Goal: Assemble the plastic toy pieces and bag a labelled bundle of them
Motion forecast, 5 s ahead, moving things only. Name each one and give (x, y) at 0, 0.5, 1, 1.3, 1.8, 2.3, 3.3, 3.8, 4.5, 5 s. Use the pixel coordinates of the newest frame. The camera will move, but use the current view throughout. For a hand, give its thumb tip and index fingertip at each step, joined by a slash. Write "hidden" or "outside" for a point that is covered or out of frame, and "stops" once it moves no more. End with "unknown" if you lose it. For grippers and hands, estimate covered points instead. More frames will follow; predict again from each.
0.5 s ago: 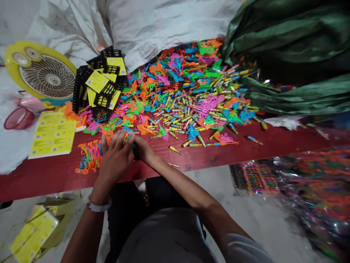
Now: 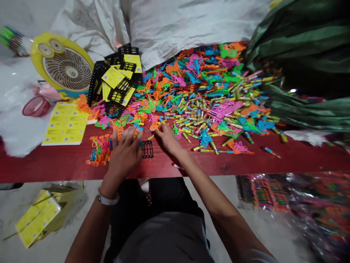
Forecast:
orange plastic toy gun: (155, 126) (161, 126) (164, 139) (149, 146) (150, 147) (143, 153) hidden hidden hidden hidden
pink plastic toy gun: (154, 118) (154, 118) (154, 118) (154, 118) (154, 118) (154, 118) (154, 118) (154, 118) (148, 131) (142, 134)
right hand: (157, 134)/(153, 132) (160, 133)/(163, 129) (157, 148)/(158, 147) (143, 155)/(142, 154) (142, 156)/(140, 154) (140, 159)/(135, 156) (137, 157)/(133, 154) (160, 127)/(161, 127) (141, 138)/(135, 137) (139, 141)/(134, 138)

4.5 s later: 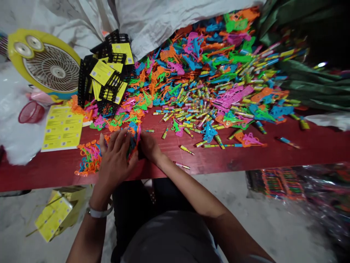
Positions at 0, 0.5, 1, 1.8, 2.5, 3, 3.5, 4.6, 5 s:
orange and green toy guns: (229, 118) (229, 118) (229, 118) (229, 118) (229, 118) (229, 118) (230, 116) (147, 134) (139, 140)
right hand: (138, 137)/(132, 136) (137, 141)/(132, 138) (138, 140)/(134, 137) (220, 134)/(224, 136) (140, 156)/(134, 152) (237, 127)/(233, 119) (223, 122)/(222, 128) (141, 139)/(137, 138) (135, 141)/(132, 138)

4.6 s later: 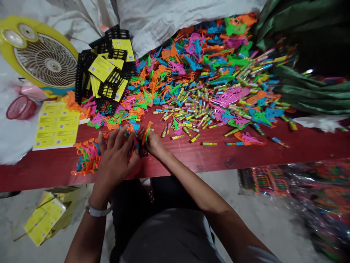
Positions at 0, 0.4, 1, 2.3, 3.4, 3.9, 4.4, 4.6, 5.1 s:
orange and green toy guns: (147, 133) (138, 138) hidden hidden hidden hidden hidden hidden hidden
green and pink toy guns: hidden hidden hidden hidden hidden hidden (185, 109) (167, 126) (143, 138)
right hand: (140, 138)/(136, 137) (134, 140)/(131, 137) (220, 119)/(224, 113) (180, 103)/(179, 101) (142, 156)/(137, 155) (162, 139)/(162, 141) unknown

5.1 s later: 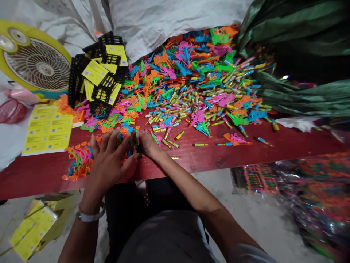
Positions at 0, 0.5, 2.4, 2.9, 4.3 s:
pink plastic toy gun: (199, 115) (199, 115) (190, 123) (140, 153) (135, 147)
left hand: (134, 154)/(133, 137) (134, 155)/(134, 136) (139, 156)/(143, 145) (132, 155)/(141, 144) (134, 156)/(134, 144)
right hand: (136, 142)/(132, 139) (138, 141)/(133, 140) (177, 132)/(176, 133) (138, 158)/(135, 153) (136, 157)/(135, 158)

